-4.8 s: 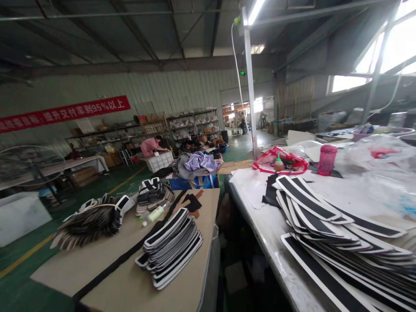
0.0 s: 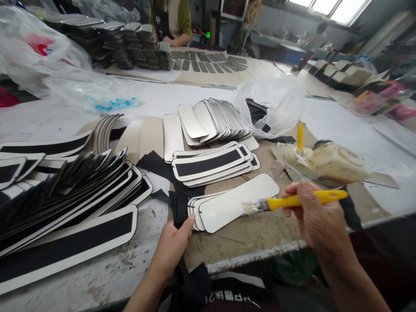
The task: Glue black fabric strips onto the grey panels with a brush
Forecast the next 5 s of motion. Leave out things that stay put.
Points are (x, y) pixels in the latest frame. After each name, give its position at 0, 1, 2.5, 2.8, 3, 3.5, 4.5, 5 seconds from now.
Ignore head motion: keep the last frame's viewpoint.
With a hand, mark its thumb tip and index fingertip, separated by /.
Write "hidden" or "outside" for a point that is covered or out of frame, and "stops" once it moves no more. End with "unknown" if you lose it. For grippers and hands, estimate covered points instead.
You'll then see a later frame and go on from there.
yellow-handled glue brush: (294, 201) (244, 210) (253, 235) (274, 228) (250, 227) (236, 242) (228, 255) (233, 246)
bunch of black fabric strips: (180, 217) (179, 220) (173, 216) (172, 224) (171, 231) (184, 268) (185, 266) (171, 253)
left hand: (194, 215)/(184, 240) (198, 218)/(189, 241) (200, 220)/(191, 233) unknown
right hand: (300, 184)/(288, 192) (247, 200)/(240, 203) (250, 229)/(240, 230) (270, 211)/(256, 223) (230, 216)/(228, 227) (205, 252)/(212, 251) (208, 260)/(213, 267) (216, 252)/(219, 260)

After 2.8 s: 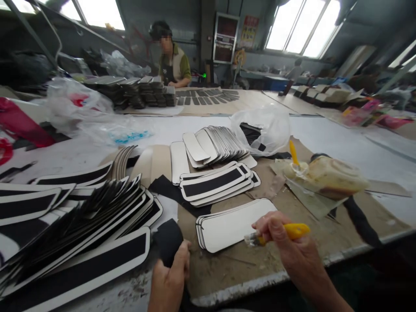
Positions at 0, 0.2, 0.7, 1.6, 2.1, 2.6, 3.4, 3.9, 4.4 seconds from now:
yellow-handled glue brush: (276, 235) (255, 235) (243, 248) (238, 265) (242, 258) (231, 219) (220, 222) (218, 222) (279, 207)
bunch of black fabric strips: (186, 238) (186, 243) (199, 275) (200, 278) (186, 266) (177, 240) (187, 233) hidden hidden
black fabric strip: hidden hidden hidden hidden (225, 278) (242, 250) (239, 249) (237, 251) (240, 224)
right hand: (270, 219)/(261, 233) (236, 226)/(236, 238) (217, 256)/(222, 258) (220, 270)/(226, 277) (227, 264)/(231, 272) (223, 224)/(229, 228) (215, 225)/(219, 227) (215, 225)/(217, 226) (268, 212)/(270, 216)

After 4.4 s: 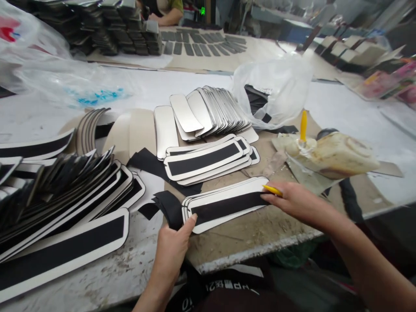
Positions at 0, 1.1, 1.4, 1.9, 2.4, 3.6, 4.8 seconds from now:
yellow-handled glue brush: (274, 191) (275, 190) (290, 184) (290, 195) (304, 215) (301, 216) (298, 210)
bunch of black fabric strips: hidden (173, 210) (173, 211) (172, 212) (171, 218) (151, 225) (156, 230)
grey panel: (230, 206) (230, 206) (230, 206) (230, 206) (240, 207) (222, 215) (241, 204)
black fabric strip: (230, 206) (229, 203) (232, 205) (232, 205) (240, 207) (221, 215) (240, 204)
right hand: (262, 195)/(263, 199) (260, 189)/(269, 187) (279, 181)/(282, 186) (277, 189)/(277, 189) (276, 193)/(288, 204) (280, 191)/(284, 200) (281, 188)/(286, 198)

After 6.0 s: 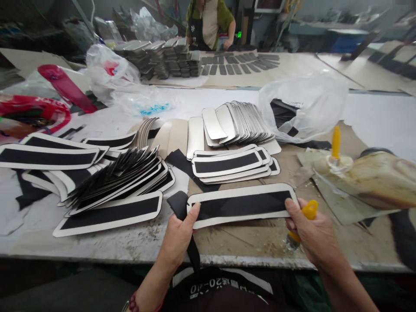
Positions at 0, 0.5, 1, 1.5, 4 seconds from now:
yellow-handled glue brush: (301, 224) (303, 216) (303, 215) (291, 204) (329, 195)
bunch of black fabric strips: (180, 210) (182, 200) (182, 201) (187, 195) (193, 207)
grey panel: (242, 206) (239, 208) (240, 208) (238, 186) (230, 162)
black fabric strip: (242, 206) (239, 208) (240, 208) (238, 186) (230, 162)
left hand: (199, 203)/(197, 202) (204, 202)/(199, 203) (204, 201)/(201, 199) (199, 177)/(195, 186) (199, 197)/(204, 213)
right hand: (285, 203)/(292, 218) (286, 194)/(292, 206) (284, 193)/(289, 207) (284, 166)/(289, 181) (351, 179)/(339, 187)

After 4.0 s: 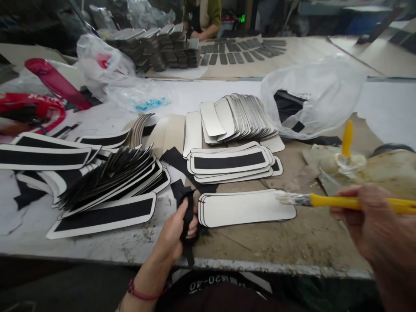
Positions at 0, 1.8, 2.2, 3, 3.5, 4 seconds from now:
yellow-handled glue brush: (338, 202) (343, 244) (203, 242) (287, 260) (223, 207) (223, 206)
bunch of black fabric strips: (186, 211) (171, 208) (176, 226) (181, 210) (187, 204) (188, 202)
black fabric strip: hidden hidden hidden (257, 256) (243, 229) (244, 227)
left hand: (192, 200)/(198, 217) (185, 207)/(188, 219) (186, 233)/(192, 253) (202, 220)/(200, 212) (204, 216)/(197, 222) (203, 213)/(195, 220)
right hand: (366, 185)/(351, 193) (332, 233)/(318, 227) (180, 224)/(191, 234) (254, 250)/(258, 259) (216, 208)/(222, 216) (218, 205)/(222, 211)

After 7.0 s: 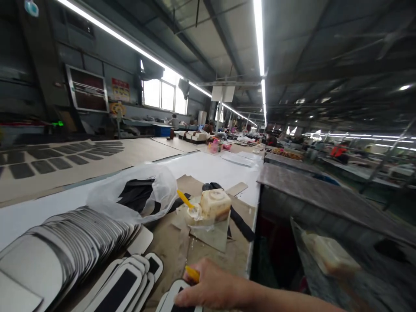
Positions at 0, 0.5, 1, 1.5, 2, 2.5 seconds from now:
yellow-handled glue brush: (192, 276) (181, 271) (150, 265) (147, 253) (143, 265) (145, 264)
grey panel: (177, 301) outside outside outside outside outside
black fabric strip: (183, 306) outside outside outside outside outside
right hand: (179, 309)/(196, 295) outside/(179, 296) (122, 243)/(139, 258) (116, 255)/(139, 250) (118, 247)/(138, 248) (111, 260)/(132, 258)

